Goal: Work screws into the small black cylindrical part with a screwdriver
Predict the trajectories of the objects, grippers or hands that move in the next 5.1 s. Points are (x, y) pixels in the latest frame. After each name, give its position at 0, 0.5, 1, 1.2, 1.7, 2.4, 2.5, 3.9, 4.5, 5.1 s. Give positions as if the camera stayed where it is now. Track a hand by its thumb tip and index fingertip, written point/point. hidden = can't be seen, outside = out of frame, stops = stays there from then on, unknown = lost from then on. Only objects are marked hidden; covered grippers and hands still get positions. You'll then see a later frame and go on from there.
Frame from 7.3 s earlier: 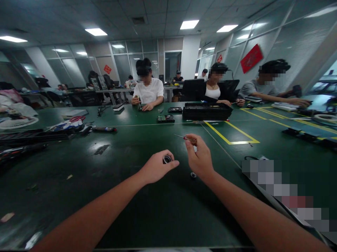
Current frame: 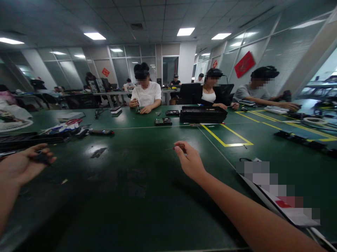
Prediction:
small red-collared screwdriver: (175, 148) (176, 148) (172, 153) (172, 153) (173, 153) (173, 157) (172, 157) (172, 158) (173, 156) (177, 149)
black cylindrical part with silver rim: (43, 159) (147, 149) (156, 158) stops
left hand: (49, 152)/(54, 147) (147, 150)/(151, 143) (159, 162)/(163, 153) stops
right hand: (176, 147)/(174, 145) (178, 147)/(175, 144) (176, 152)/(173, 149) (175, 152)/(173, 150) (175, 151)/(173, 150) (173, 150)/(181, 165) (171, 151)/(180, 166) (174, 155)/(171, 150) (176, 151)/(173, 153) (184, 142)/(181, 145)

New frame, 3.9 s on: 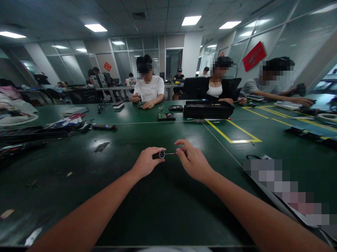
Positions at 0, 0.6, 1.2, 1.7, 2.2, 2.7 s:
small red-collared screwdriver: (176, 153) (177, 151) (182, 145) (182, 145) (182, 142) (180, 142)
left hand: (163, 160)/(166, 149) (165, 160)/(167, 150) (164, 158)/(167, 148) (164, 158)/(165, 148) (170, 160)/(167, 156) (177, 174)/(175, 168)
right hand: (178, 150)/(174, 146) (180, 146)/(177, 148) (188, 137)/(185, 141) (187, 140)/(183, 142) (185, 141)/(183, 137) (184, 142)/(181, 140)

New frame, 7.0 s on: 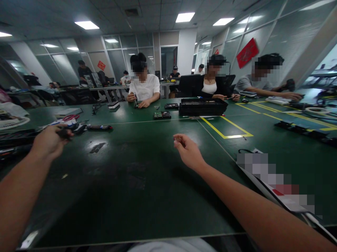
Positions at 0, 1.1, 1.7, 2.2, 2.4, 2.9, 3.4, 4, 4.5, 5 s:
small red-collared screwdriver: (175, 141) (174, 144) (174, 146) (172, 145) (174, 147) (173, 148) (172, 147) (174, 148) (179, 142) (177, 142)
black cylindrical part with silver rim: (64, 134) (159, 150) (158, 151) (157, 150) (158, 151) (158, 152) (156, 151) (159, 152) stops
left hand: (74, 130)/(80, 125) (163, 154)/(164, 146) (161, 155)/(163, 146) (160, 154)/(163, 147) (161, 155)/(163, 147) (160, 155)/(163, 147) (160, 154)/(162, 146) (162, 156)/(165, 148) stops
right hand: (175, 141)/(173, 137) (175, 140)/(178, 144) (177, 141)/(173, 138) (173, 143)/(172, 140) (175, 140)/(173, 144) (174, 143)/(171, 140) (174, 144)/(171, 139) (176, 141)/(174, 143) (184, 133)/(181, 138) (180, 135)/(178, 139)

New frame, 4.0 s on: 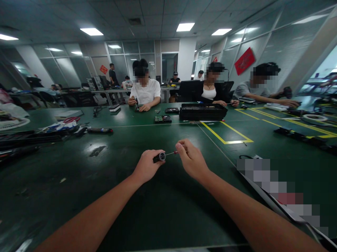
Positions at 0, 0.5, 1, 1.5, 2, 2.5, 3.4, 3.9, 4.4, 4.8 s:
small red-collared screwdriver: (175, 153) (180, 147) (178, 147) (174, 149) (175, 151) (178, 146) (176, 148) (176, 150) stops
right hand: (178, 146)/(176, 148) (185, 138)/(182, 143) (182, 140)/(179, 144) (176, 148)/(174, 145) (179, 146)/(174, 144) (183, 140)/(180, 144) (179, 142)/(178, 147) (177, 144)/(175, 148) (177, 146)/(174, 147) (178, 146)/(176, 145)

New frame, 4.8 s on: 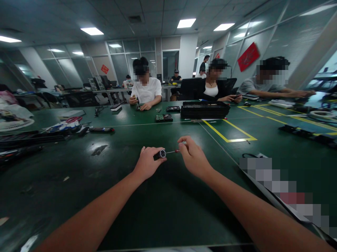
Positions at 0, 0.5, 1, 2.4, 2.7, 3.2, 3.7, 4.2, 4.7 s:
small red-collared screwdriver: (177, 151) (184, 144) (180, 145) (174, 148) (183, 145) (177, 146) (175, 149) (175, 151) (182, 146)
right hand: (179, 144)/(177, 144) (188, 135)/(186, 142) (183, 139)/(180, 144) (177, 144)/(176, 145) (186, 136)/(184, 142) (179, 140)/(178, 145) (177, 145)/(174, 149) (176, 146)/(172, 143) (186, 138)/(183, 143)

